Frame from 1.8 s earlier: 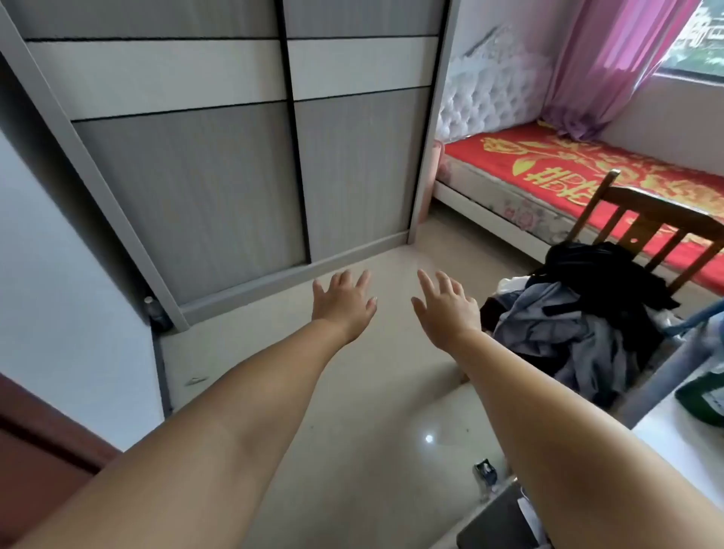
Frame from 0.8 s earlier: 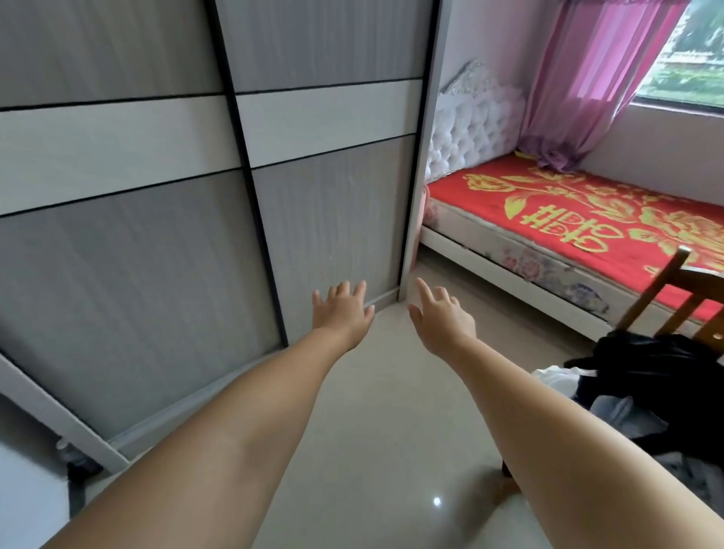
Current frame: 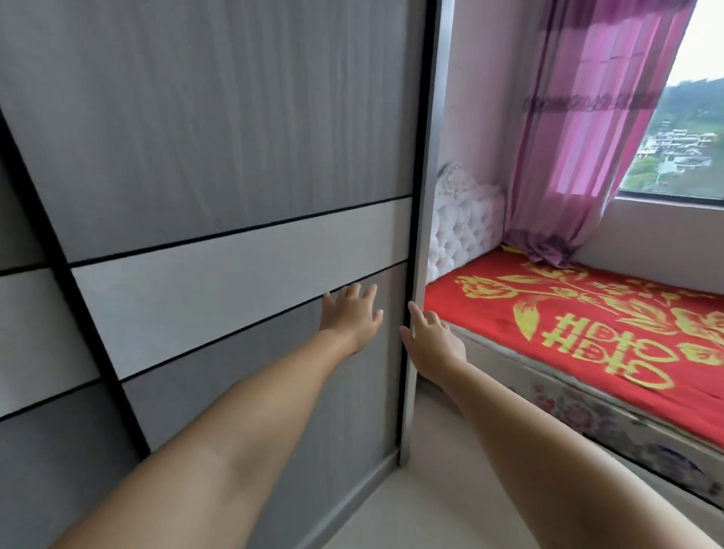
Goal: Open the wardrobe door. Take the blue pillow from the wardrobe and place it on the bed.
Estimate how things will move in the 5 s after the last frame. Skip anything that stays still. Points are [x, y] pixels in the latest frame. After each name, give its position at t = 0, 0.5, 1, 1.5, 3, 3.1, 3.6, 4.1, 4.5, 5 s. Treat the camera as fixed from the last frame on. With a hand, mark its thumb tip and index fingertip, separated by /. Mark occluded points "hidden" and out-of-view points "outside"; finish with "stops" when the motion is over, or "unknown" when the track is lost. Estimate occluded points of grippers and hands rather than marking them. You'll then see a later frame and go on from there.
gray sliding wardrobe door with white stripe: [271, 266] [271, 266] [329, 225] [310, 244] outside outside outside outside hidden hidden
blue pillow: hidden hidden hidden hidden [295, 410] [295, 410] [295, 410] [295, 410] [295, 410] [282, 418]
left hand: [379, 309]/[370, 284] [395, 243]/[402, 227] [411, 221]/[415, 216] [399, 227]/[401, 220] [111, 301]/[123, 305] [90, 306]/[106, 310] [185, 319]/[175, 312] [300, 364]/[294, 357] [284, 361]/[283, 353] [258, 391]/[245, 383]
right hand: [405, 325]/[411, 299] [407, 253]/[418, 245] [402, 245]/[410, 250] [391, 248]/[397, 254] [137, 340]/[163, 353] [122, 346]/[146, 360] [234, 341]/[251, 346] [322, 349]/[328, 347] [309, 349]/[309, 342] [291, 371]/[287, 360]

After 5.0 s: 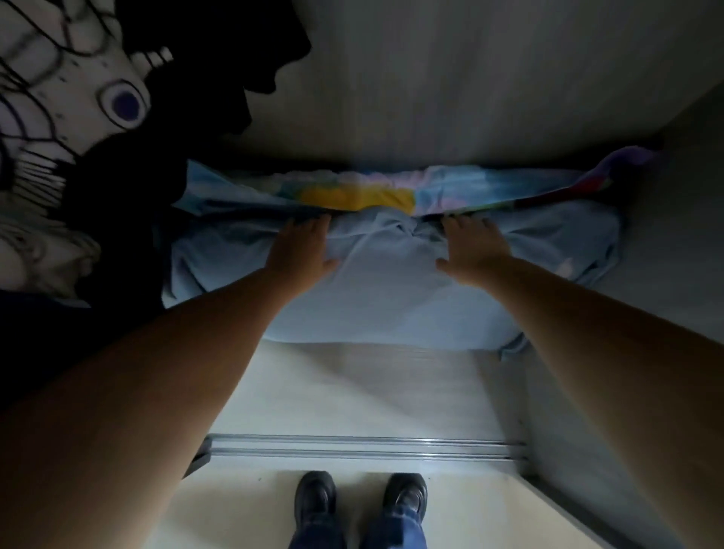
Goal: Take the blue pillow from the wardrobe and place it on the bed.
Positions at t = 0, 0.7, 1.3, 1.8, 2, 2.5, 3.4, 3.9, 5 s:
blue pillow: [387, 275] [401, 336] outside outside outside hidden hidden hidden hidden
left hand: [335, 259]/[324, 218] [334, 290]/[328, 288] outside unknown
right hand: [434, 258]/[446, 215] [450, 341]/[469, 323] outside unknown

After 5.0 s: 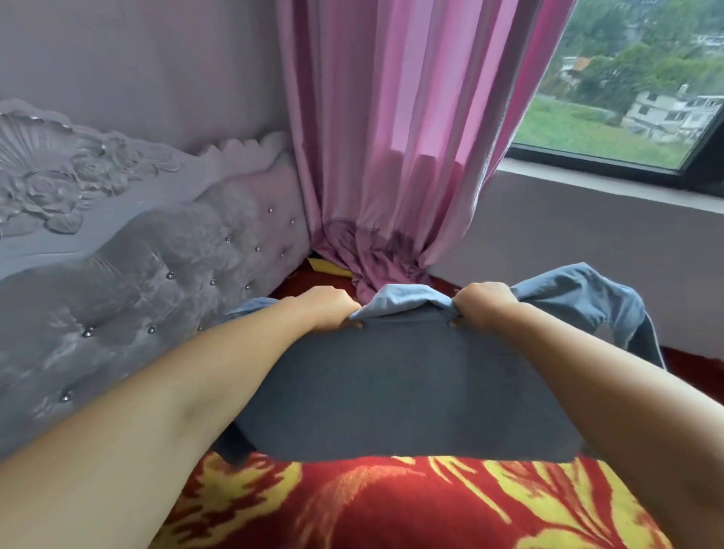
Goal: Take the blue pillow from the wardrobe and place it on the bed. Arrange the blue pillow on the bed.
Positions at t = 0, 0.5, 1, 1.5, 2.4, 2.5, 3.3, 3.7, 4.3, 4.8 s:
blue pillow: [413, 376] [351, 296] [369, 277] [341, 261] [321, 298] [321, 299] [333, 283] [333, 295] stops
left hand: [355, 322]/[348, 323] [295, 262]/[305, 261] [336, 258]/[321, 267] [307, 238]/[289, 249] [289, 319]/[270, 319] [277, 329]/[253, 332] [284, 314]/[257, 323] [257, 239]/[246, 235] [275, 182]/[270, 179] [388, 186]/[380, 185]
right hand: [450, 321]/[460, 314] [386, 251]/[392, 253] [378, 227]/[381, 220] [351, 208]/[361, 199] [323, 282]/[312, 277] [322, 282]/[312, 276] [331, 278]/[320, 272] [295, 217]/[291, 215] [311, 174]/[312, 171] [418, 182]/[416, 177]

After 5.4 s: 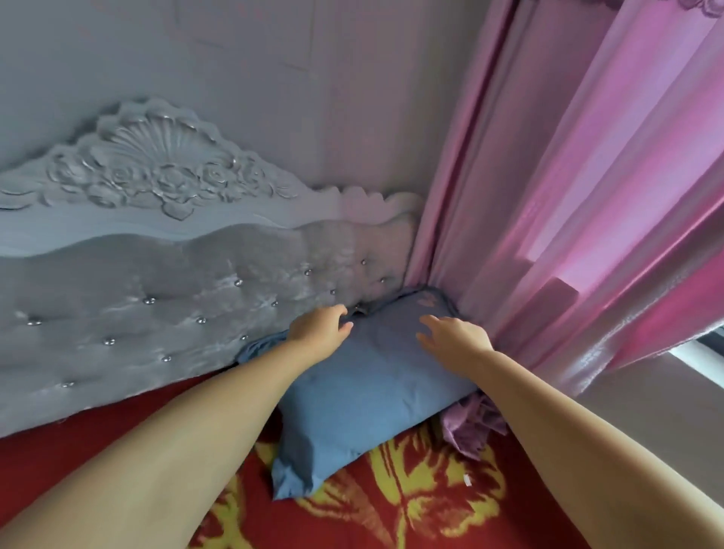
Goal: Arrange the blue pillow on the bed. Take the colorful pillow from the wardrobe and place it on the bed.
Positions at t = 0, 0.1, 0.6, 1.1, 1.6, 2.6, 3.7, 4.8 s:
left hand: [350, 319]/[344, 312] [311, 318]/[305, 311] [321, 329]/[324, 317] [327, 461]/[325, 426] outside outside unknown
right hand: [419, 327]/[424, 318] [381, 325]/[386, 317] [396, 353]/[412, 347] outside outside unknown

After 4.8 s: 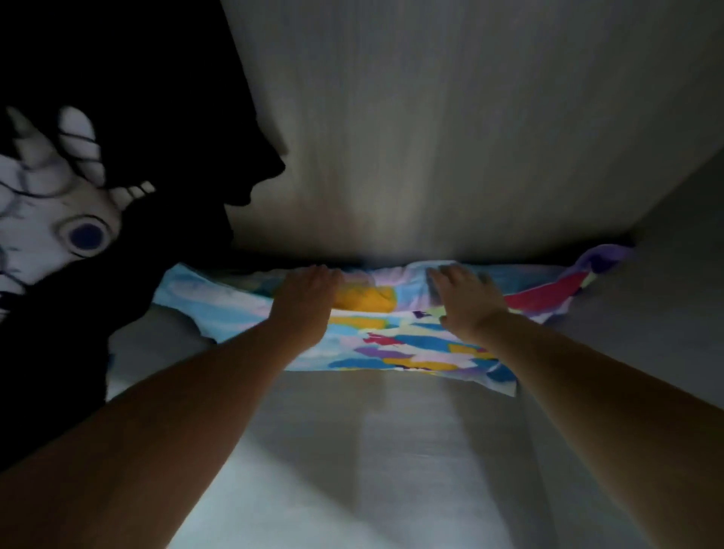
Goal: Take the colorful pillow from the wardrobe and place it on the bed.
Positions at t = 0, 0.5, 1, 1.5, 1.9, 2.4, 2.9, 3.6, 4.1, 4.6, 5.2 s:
colorful patterned pillow: [387, 323] [378, 352] outside hidden hidden hidden hidden hidden outside outside outside
left hand: [324, 308]/[339, 271] [308, 321]/[308, 320] [293, 364]/[287, 344] unknown
right hand: [444, 307]/[433, 264] [439, 329]/[438, 325] [581, 525]/[571, 485] unknown

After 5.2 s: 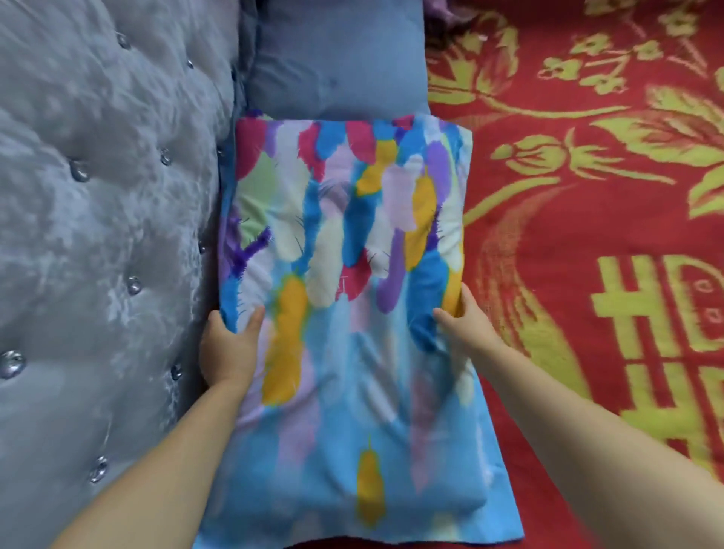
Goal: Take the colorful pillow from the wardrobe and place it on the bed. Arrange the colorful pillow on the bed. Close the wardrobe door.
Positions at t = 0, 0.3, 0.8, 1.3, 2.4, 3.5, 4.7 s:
colorful patterned pillow: [353, 323] [347, 333] [345, 333] [357, 342] [357, 342] hidden hidden
left hand: [258, 309]/[236, 322] [263, 361]/[218, 352] [267, 358]/[244, 327] [342, 218]/[311, 165] unknown
right hand: [432, 310]/[447, 281] [426, 371]/[454, 337] [430, 372]/[442, 345] [532, 221]/[510, 193] unknown

